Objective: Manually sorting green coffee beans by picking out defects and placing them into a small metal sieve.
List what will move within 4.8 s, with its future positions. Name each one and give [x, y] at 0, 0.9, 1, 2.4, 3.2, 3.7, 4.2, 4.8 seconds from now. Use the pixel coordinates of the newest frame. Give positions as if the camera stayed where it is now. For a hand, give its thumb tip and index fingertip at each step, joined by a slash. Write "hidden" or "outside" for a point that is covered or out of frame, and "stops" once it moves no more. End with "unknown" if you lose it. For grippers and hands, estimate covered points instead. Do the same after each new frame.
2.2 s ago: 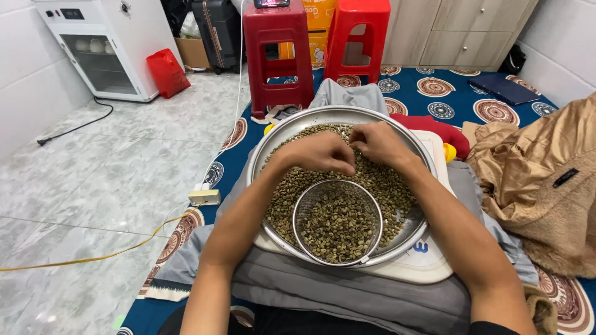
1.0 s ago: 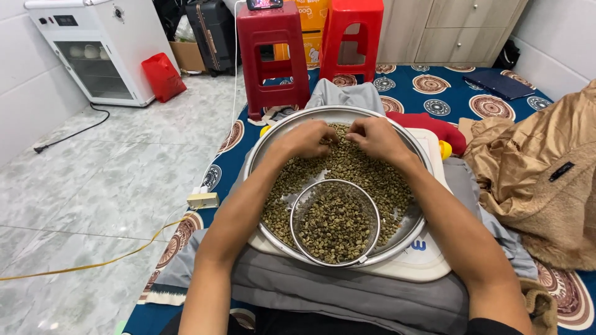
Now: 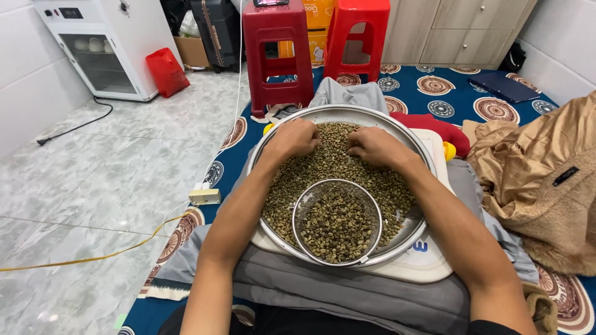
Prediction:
green coffee beans: [335, 164] [335, 165] [335, 165] [335, 166] [338, 168] [336, 171] [337, 168] [345, 174]
left hand: [315, 142]/[314, 146] [327, 144]/[328, 145] [330, 142]/[327, 144] [325, 143]/[327, 143] [338, 153]/[341, 151] [340, 152]/[336, 152] [332, 146]/[336, 148] [356, 174]/[352, 176]
right hand: [349, 153]/[350, 151] [342, 158]/[341, 156] [344, 153]/[344, 154] [343, 156]/[340, 154] [348, 149]/[342, 141] [341, 151]/[340, 147] [352, 156]/[352, 152] [352, 150]/[349, 149]

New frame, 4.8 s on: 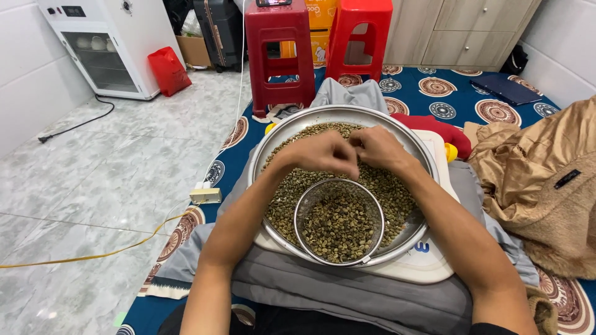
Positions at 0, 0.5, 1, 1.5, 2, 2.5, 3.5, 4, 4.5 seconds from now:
green coffee beans: [346, 173] [338, 171] [338, 165] [338, 169] [339, 166] [340, 166] [341, 167] [335, 166] [336, 163]
left hand: [358, 173]/[354, 175] [338, 172]/[338, 157] [327, 140]/[327, 140] [336, 165]/[339, 151] [329, 138]/[330, 137] [318, 172]/[322, 158] [322, 127]/[322, 129] [340, 143]/[341, 143] [366, 184]/[370, 175]
right hand: [354, 150]/[350, 148] [342, 163]/[345, 148] [356, 148]/[354, 146] [345, 155]/[346, 151] [356, 144]/[362, 144] [349, 148]/[349, 151] [502, 219]/[499, 211] unknown

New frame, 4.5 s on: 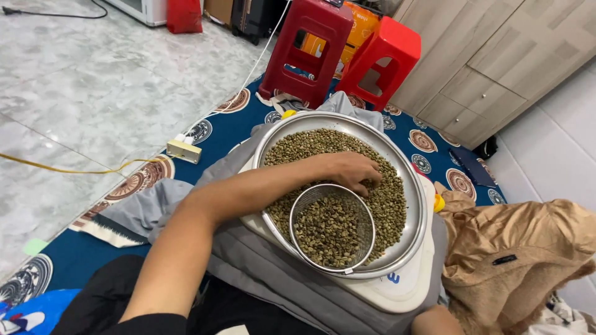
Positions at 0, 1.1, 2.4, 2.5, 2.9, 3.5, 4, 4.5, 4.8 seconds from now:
green coffee beans: [341, 167] [346, 172] [350, 175] [350, 176] [350, 176] [348, 180] [350, 175] stops
left hand: [368, 192]/[372, 185] [350, 150]/[353, 143] [356, 150]/[357, 151] [356, 147]/[356, 149] [359, 144]/[358, 147] [361, 173]/[366, 154] [349, 149]/[347, 147] [349, 151]/[348, 149] [347, 144]/[349, 148]

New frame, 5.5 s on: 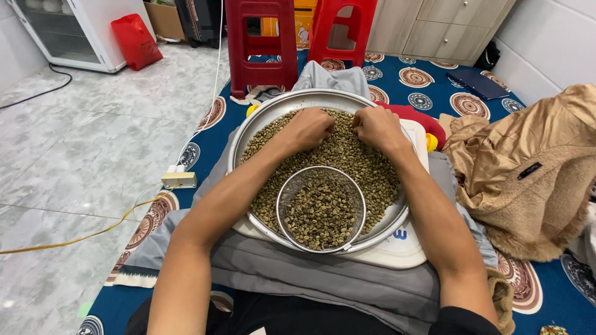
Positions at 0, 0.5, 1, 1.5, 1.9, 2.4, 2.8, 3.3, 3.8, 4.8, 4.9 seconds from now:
left hand: [328, 133]/[330, 132] [343, 152]/[344, 153] [317, 138]/[318, 136] [322, 128]/[325, 128] [321, 123]/[323, 119] [319, 128]/[326, 126] [324, 134]/[328, 135] [322, 128]/[319, 131] [323, 136]/[321, 137] [324, 138]/[327, 137] [328, 138]/[331, 138]
right hand: [358, 131]/[356, 129] [338, 121]/[334, 112] [328, 138]/[329, 132] [340, 129]/[342, 127] [342, 126]/[339, 126] [332, 135]/[331, 133] [344, 137]/[340, 135] [348, 134]/[345, 133] [348, 131]/[344, 129] [345, 131]/[338, 132] [345, 132]/[339, 133]

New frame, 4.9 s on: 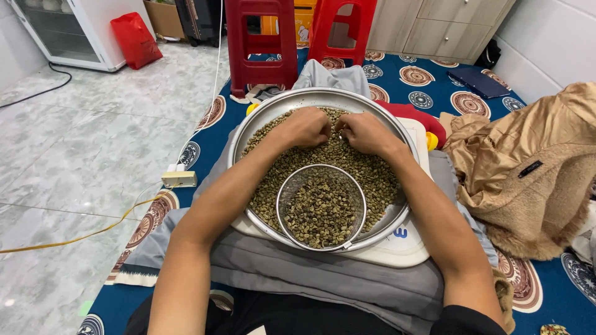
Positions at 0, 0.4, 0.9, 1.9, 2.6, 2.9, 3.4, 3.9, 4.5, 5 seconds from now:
left hand: [329, 137]/[331, 136] [319, 132]/[323, 132] [322, 134]/[324, 135] [341, 142]/[342, 137] [326, 118]/[327, 119] [323, 125]/[322, 123] [329, 134]/[330, 134] [324, 125]/[323, 126] [332, 131]/[332, 130] [328, 125]/[326, 122]
right hand: [346, 130]/[339, 131] [347, 128]/[340, 130] [346, 130]/[340, 130] [343, 134]/[343, 135] [348, 126]/[350, 125] [353, 128]/[353, 125] [341, 139]/[340, 137] [347, 129]/[350, 128] [353, 129]/[349, 121] [349, 129]/[347, 126]

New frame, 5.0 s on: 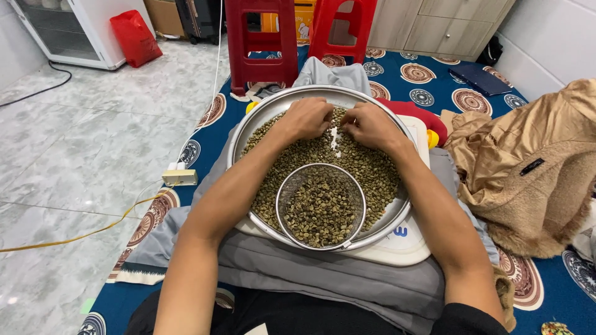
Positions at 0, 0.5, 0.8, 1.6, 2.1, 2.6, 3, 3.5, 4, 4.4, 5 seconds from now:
left hand: [326, 123]/[324, 120] [337, 145]/[336, 147] [335, 119]/[336, 117] [332, 119]/[331, 118] [331, 115]/[330, 116] [328, 111]/[327, 109] [348, 146]/[351, 148] [345, 152]/[347, 146] [334, 123]/[335, 123] [335, 125]/[337, 125] [359, 144]/[367, 131]
right hand: [347, 127]/[345, 124] [364, 110]/[360, 108] [358, 120]/[354, 116] [358, 125]/[356, 125] [358, 158]/[360, 141] [354, 127]/[355, 123] [357, 123]/[356, 119] [361, 151]/[361, 151] [358, 130]/[357, 129] [354, 136]/[350, 134] [347, 175]/[345, 172]

